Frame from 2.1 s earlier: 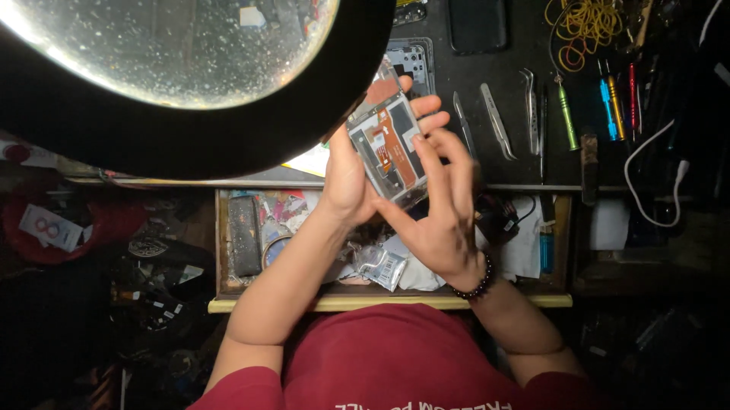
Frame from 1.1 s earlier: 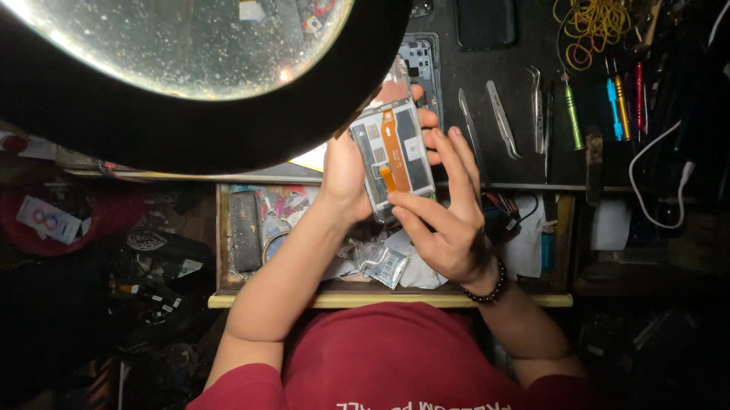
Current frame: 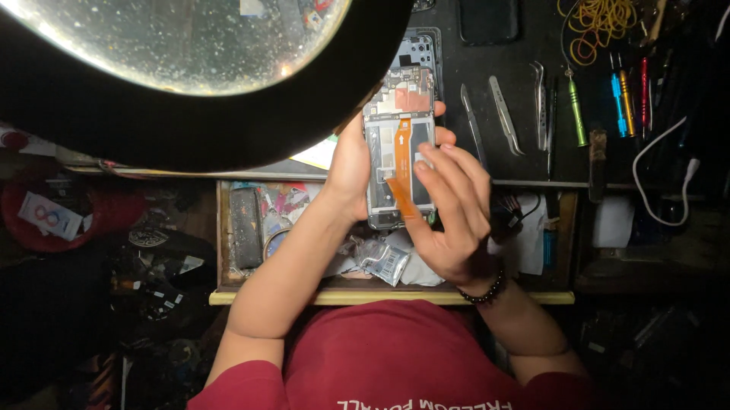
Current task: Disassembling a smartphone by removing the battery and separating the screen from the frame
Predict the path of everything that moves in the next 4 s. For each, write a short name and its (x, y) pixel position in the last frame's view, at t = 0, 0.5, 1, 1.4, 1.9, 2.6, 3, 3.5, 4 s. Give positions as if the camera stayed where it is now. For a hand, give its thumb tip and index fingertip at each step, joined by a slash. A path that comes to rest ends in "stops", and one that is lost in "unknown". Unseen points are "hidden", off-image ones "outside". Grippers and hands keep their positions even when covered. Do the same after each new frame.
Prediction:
smartphone with cracked screen: (400, 146) (393, 138) (402, 134) (397, 139) (382, 122) (388, 116) (380, 121) stops
metal scalpel: (473, 129) (473, 129) (473, 129) (473, 129) (477, 134) (501, 190) (481, 213) (456, 208) (451, 203)
left hand: (388, 96)/(439, 109) (347, 93)/(411, 88) (397, 98)/(397, 96) (399, 125)/(395, 127) (380, 103)/(384, 95) (386, 106)/(408, 103) (373, 107)/(389, 109) (383, 111)/(390, 110) (390, 111)/(389, 107)
right hand: (408, 192)/(422, 165) (402, 203)/(407, 179) (436, 202)/(429, 183) (440, 211)/(423, 210) (480, 144)/(489, 147) (503, 180)/(491, 152) (458, 192)/(450, 162) (440, 190)/(432, 165) (434, 181)/(431, 162)

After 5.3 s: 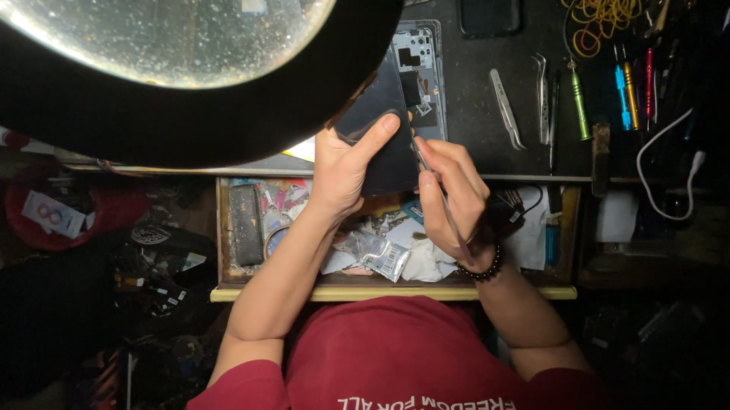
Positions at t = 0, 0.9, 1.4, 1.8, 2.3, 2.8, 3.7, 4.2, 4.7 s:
metal scalpel: (441, 196) (450, 196) (439, 198) (441, 197) (458, 195) (445, 203) (459, 202) (458, 213) (463, 212)
left hand: (396, 114)/(387, 97) (389, 121)/(389, 117) (394, 122)/(384, 97) (393, 122)/(389, 108) (392, 124)/(388, 113) (398, 128)/(390, 106) (400, 126)/(395, 117) stops
right hand: (428, 171)/(416, 144) (426, 168)/(416, 156) (426, 167)/(417, 150) (426, 164)/(416, 151) (429, 164)/(414, 154) (433, 178)/(419, 156) (437, 172)/(416, 159) (441, 182)/(421, 165) (442, 185)/(422, 174)

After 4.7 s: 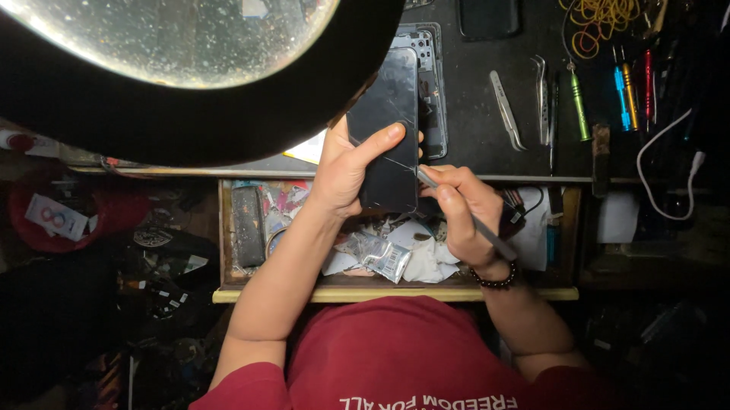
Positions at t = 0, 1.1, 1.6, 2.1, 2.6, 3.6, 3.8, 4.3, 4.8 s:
smartphone with cracked screen: (383, 130) (337, 126) (327, 118) (330, 118) (347, 124) (355, 123) (355, 126) (349, 118) (353, 123)
metal scalpel: (464, 212) (419, 204) (410, 191) (419, 200) (434, 211) stops
blue-gray phone back housing: (429, 91) (429, 91) (414, 93) (425, 117) (444, 133) (458, 106) (435, 31) outside (411, 22)
left hand: (405, 126)/(394, 120) (355, 114)/(350, 111) (331, 116)/(346, 106) (336, 116)/(350, 111) (360, 120)/(377, 129) (372, 118)/(363, 115) (369, 124)/(370, 110) (366, 120)/(376, 124) (368, 119)/(369, 111)
right hand: (443, 185)/(423, 174) (427, 145)/(463, 96) (391, 134)/(442, 71) (427, 166)/(447, 97) (448, 187)/(461, 121) (444, 166)/(477, 102) (426, 97)/(464, 20) outside unknown

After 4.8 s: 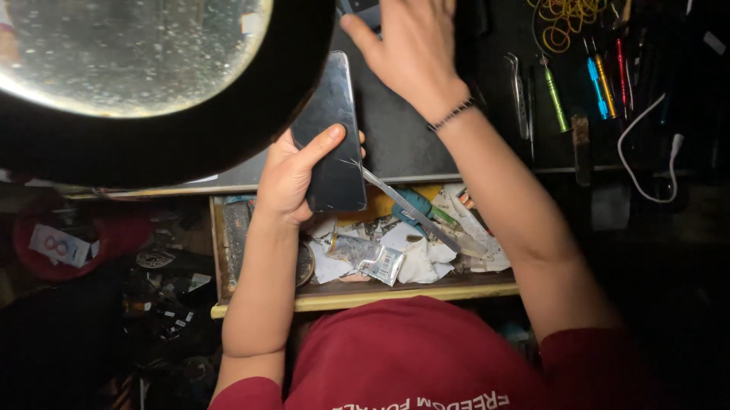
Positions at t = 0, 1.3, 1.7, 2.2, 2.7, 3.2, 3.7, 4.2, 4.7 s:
smartphone with cracked screen: (328, 132) (345, 132) (348, 133) (347, 134) (342, 136) (342, 136) (343, 142) (349, 147) (351, 148)
metal scalpel: (411, 211) (423, 213) (426, 212) (426, 215) (423, 215) (422, 214) (415, 214) (417, 218) (420, 222)
translucent plastic pry card: hidden hidden hidden hidden hidden (511, 213) (433, 158) (414, 155) (414, 156)
left hand: (341, 128)/(344, 120) (364, 133)/(350, 125) (366, 133)/(354, 125) (366, 134)/(353, 125) (363, 134)/(349, 127) (363, 133)/(347, 124) (365, 139)/(356, 136) (367, 142)/(360, 132) (368, 146)/(361, 138)

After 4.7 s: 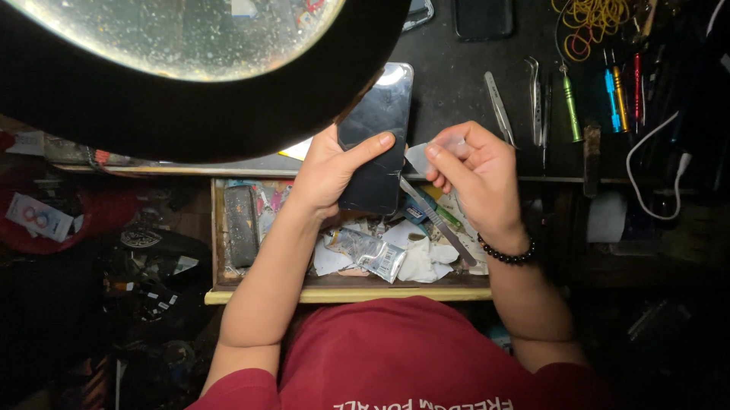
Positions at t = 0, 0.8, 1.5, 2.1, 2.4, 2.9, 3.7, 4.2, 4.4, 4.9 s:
smartphone with cracked screen: (373, 140) (374, 140) (371, 139) (371, 139) (373, 139) (375, 138) (385, 146) (376, 141) (376, 143) (384, 150)
metal scalpel: (438, 221) (439, 224) (438, 222) (440, 221) (441, 221) (444, 219) (466, 220) (481, 155) (470, 145) (467, 138)
translucent plastic pry card: (437, 154) (436, 163) (433, 163) (428, 167) (430, 166) (433, 158) (450, 167) (440, 165) (440, 167) (443, 177)
left hand: (391, 139)/(383, 130) (397, 140)/(388, 122) (391, 141)/(385, 130) (394, 139)/(386, 129) (398, 145)/(391, 130) (394, 137)/(390, 126) (397, 137)/(394, 121) (395, 141)/(386, 122) (400, 146)/(391, 127) (402, 152)/(394, 127)
right hand: (430, 149)/(431, 144) (420, 162)/(420, 162) (414, 165)/(414, 165) (405, 167)/(409, 180) (405, 164)/(408, 179) (415, 184)/(411, 190) (475, 220)/(460, 213) (483, 154)/(481, 147) (470, 142)/(469, 137) (469, 133)/(471, 133)

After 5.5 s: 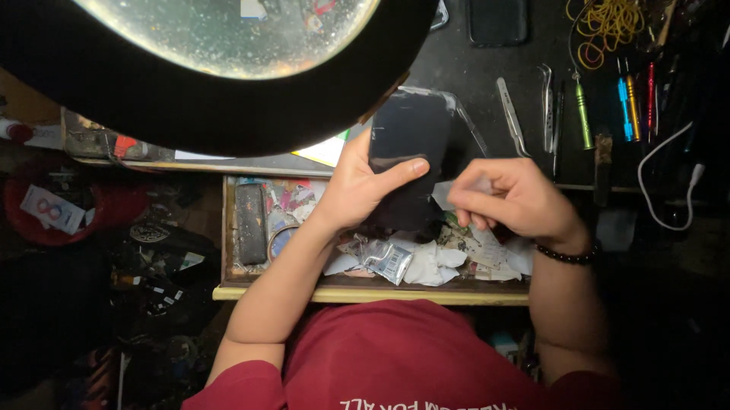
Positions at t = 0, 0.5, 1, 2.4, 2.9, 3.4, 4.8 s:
smartphone with cracked screen: (406, 159) (403, 155) (408, 159) (398, 150) (408, 155) (403, 152) (403, 186)
translucent plastic pry card: (459, 191) (451, 187) (449, 192) (450, 176) (458, 182) (452, 174) hidden
left hand: (424, 162)/(418, 135) (422, 156)/(413, 135) (425, 165)/(417, 141) (415, 154)/(409, 128) (420, 157)/(409, 133) (422, 164)/(414, 131) (430, 174)/(413, 99)
right hand: (454, 202)/(449, 205) (441, 178)/(442, 207) (440, 184)/(440, 209) (442, 169)/(449, 199) (442, 182)/(449, 208) (441, 168)/(437, 194) (434, 195)/(433, 214)

